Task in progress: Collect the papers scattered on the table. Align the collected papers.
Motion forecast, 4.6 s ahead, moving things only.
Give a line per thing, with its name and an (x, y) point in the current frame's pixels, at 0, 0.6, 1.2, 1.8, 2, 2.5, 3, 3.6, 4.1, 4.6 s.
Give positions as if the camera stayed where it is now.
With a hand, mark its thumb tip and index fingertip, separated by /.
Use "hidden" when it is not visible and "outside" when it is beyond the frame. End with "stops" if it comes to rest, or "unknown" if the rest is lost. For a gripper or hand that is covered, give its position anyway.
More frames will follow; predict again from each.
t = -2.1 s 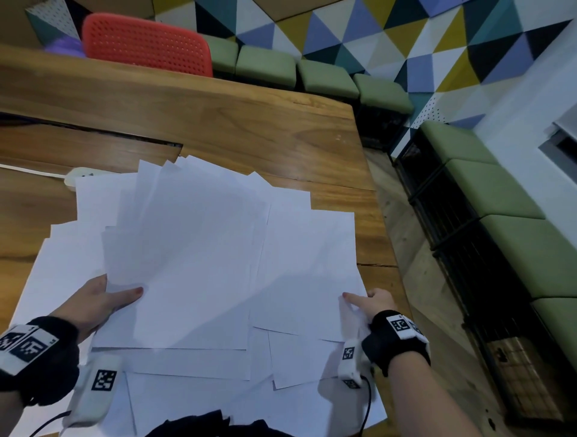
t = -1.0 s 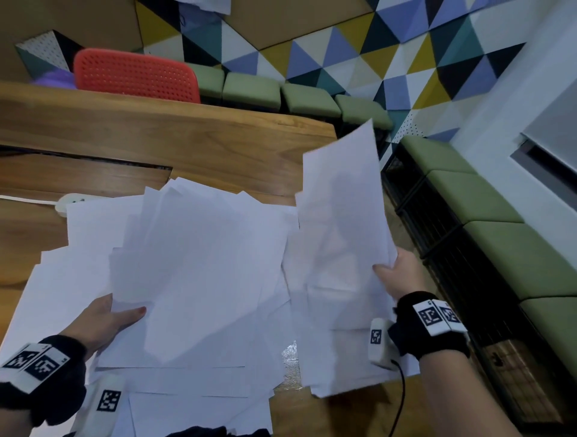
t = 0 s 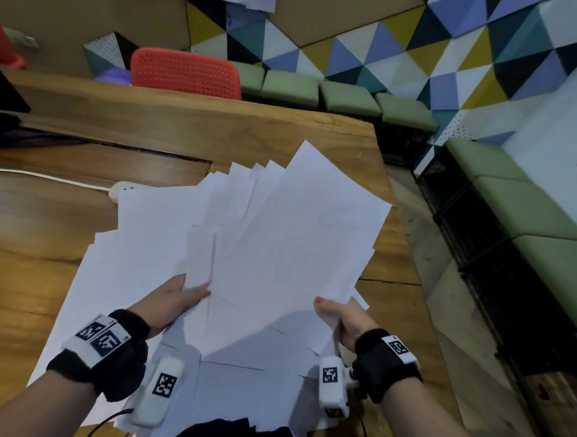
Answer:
stack of white paper sheets: (266, 288) (243, 296) (248, 292) (251, 285) (249, 276) (247, 271) (229, 249) (241, 213) (264, 254) (273, 295)
left hand: (214, 277)/(211, 278) (105, 280)/(59, 280) (164, 269)/(115, 283) (160, 263)/(158, 256) (158, 247)/(160, 237) (151, 237)/(158, 235) (108, 190)/(114, 179) (139, 150)/(148, 134) (182, 242)/(190, 236) (204, 287)/(210, 278)
right hand: (311, 303)/(310, 287) (301, 313)/(310, 307) (306, 320)/(310, 316) (293, 316)/(304, 315) (303, 319)/(308, 318) (300, 321)/(307, 317) (305, 322)/(308, 316) (301, 321)/(308, 316) (309, 317)/(311, 318) (314, 304)/(314, 311)

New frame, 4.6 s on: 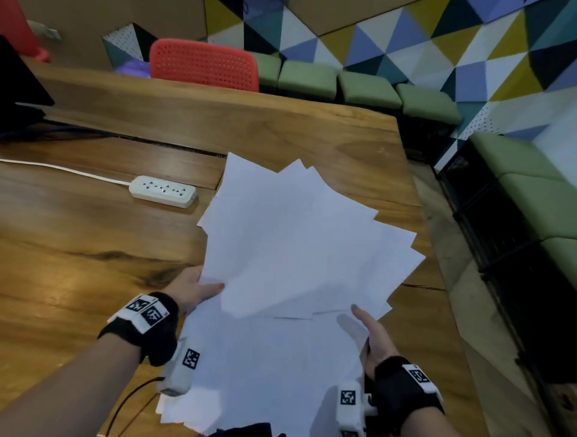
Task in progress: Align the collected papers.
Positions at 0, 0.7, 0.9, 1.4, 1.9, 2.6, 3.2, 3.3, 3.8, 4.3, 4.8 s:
stack of white paper sheets: (293, 297) (291, 297) (291, 296) (294, 297) (296, 272) (292, 297) (291, 297) (294, 300) (293, 300) (293, 298) (304, 305)
left hand: (223, 287)/(229, 278) (212, 259)/(216, 257) (204, 292)/(209, 290) (207, 288)/(218, 293) (235, 260)/(235, 231) (209, 266)/(216, 259) (201, 254)/(211, 252) (198, 270)/(212, 266) (205, 281)/(213, 312) (250, 287)/(243, 262) (269, 293)/(262, 267)
right hand: (336, 309)/(334, 315) (328, 333)/(325, 340) (326, 331)/(326, 340) (334, 337)/(325, 333) (329, 332)/(333, 338) (325, 325)/(323, 333) (334, 330)/(336, 341) (329, 329)/(337, 340) (335, 331)/(344, 329) (344, 319)/(325, 316) (332, 333)/(343, 335)

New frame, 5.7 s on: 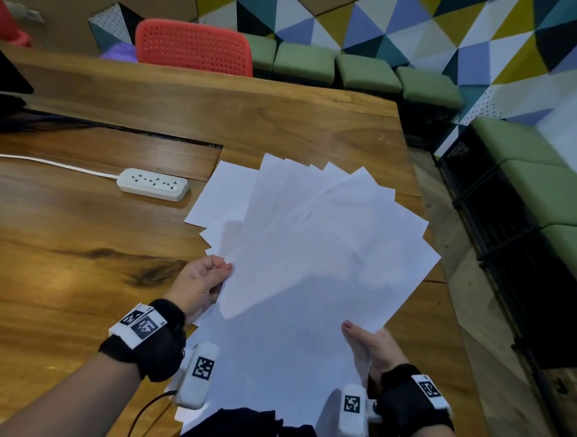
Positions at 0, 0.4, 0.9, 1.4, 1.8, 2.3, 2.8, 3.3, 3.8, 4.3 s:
stack of white paper sheets: (302, 288) (307, 290) (308, 304) (297, 298) (308, 298) (301, 292) (298, 294) (296, 298) (299, 296) (305, 300)
left hand: (232, 267)/(226, 273) (230, 252)/(228, 257) (212, 342)/(192, 333) (260, 312)/(257, 272) (271, 273)/(272, 255) (209, 221)/(195, 203) (235, 274)/(226, 244) (227, 221)/(216, 199) (242, 257)/(226, 228) (244, 261)/(237, 262)
right hand: (346, 339)/(360, 348) (340, 334)/(377, 343) (350, 354)/(385, 363) (325, 334)/(343, 339) (341, 329)/(353, 343) (338, 313)/(347, 333) unknown

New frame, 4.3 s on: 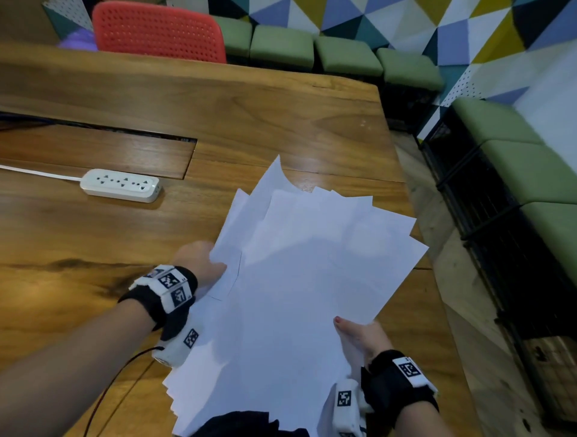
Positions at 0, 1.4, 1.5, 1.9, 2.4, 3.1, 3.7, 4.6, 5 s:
stack of white paper sheets: (290, 299) (268, 249) (278, 267) (286, 286) (280, 289) (256, 282) (301, 153) (303, 189) (295, 178)
left hand: (225, 263)/(217, 265) (178, 239)/(181, 232) (197, 262)/(200, 258) (213, 272)/(201, 265) (230, 316)/(227, 283) (210, 292)/(212, 265) (224, 232)/(209, 206) (227, 253)/(205, 209) (212, 254)/(184, 181)
right hand: (330, 323)/(334, 321) (328, 324)/(343, 322) (327, 324)/(339, 318) (330, 342)/(327, 324) (318, 303)/(322, 312) (294, 306)/(299, 289) (318, 249)/(317, 239) (335, 262)/(348, 255) (333, 262)/(357, 256)

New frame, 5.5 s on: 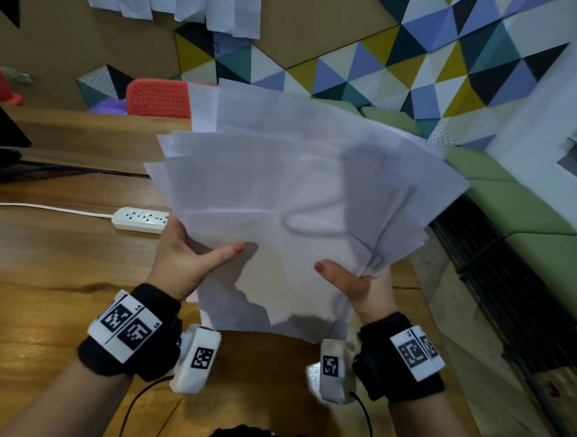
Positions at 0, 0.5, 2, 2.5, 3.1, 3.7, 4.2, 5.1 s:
stack of white paper sheets: (288, 212) (299, 194) (288, 220) (286, 229) (298, 235) (299, 230) (293, 242) (289, 235)
left hand: (241, 253)/(215, 202) (242, 247)/(233, 233) (242, 252)/(229, 206) (247, 252)/(233, 208) (200, 244)/(206, 236) (215, 224)/(211, 223) (217, 233)/(219, 213) (255, 282)/(239, 244)
right hand: (318, 266)/(337, 237) (324, 260)/(332, 250) (330, 257)/(358, 221) (328, 266)/(351, 227) (332, 276)/(337, 267) (334, 276)/(337, 258) (327, 278)/(331, 264) (310, 291)/(333, 268)

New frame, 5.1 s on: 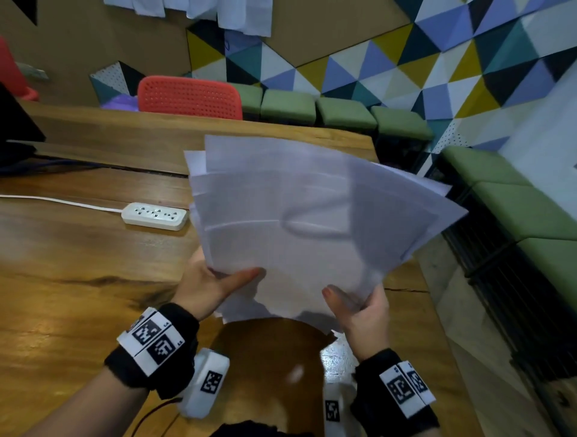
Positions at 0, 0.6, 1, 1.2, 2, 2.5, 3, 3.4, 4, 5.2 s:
stack of white paper sheets: (298, 234) (293, 235) (291, 231) (291, 234) (291, 236) (281, 262) (284, 264) (285, 267) (291, 260) (286, 265)
left hand: (263, 281)/(247, 242) (257, 286)/(248, 252) (248, 270)/(236, 235) (257, 256)/(243, 219) (253, 267)/(244, 229) (252, 258)/(241, 216) (241, 265)/(235, 225) (253, 261)/(249, 219) (206, 198)/(213, 172) (215, 186)/(230, 202)
right hand: (317, 292)/(341, 269) (310, 295)/(328, 273) (318, 290)/(336, 270) (316, 281)/(327, 261) (331, 267)/(367, 233) (333, 234)/(337, 206) (339, 253)/(422, 190) (323, 272)/(336, 254) (375, 241)/(368, 213) (370, 231)/(355, 248)

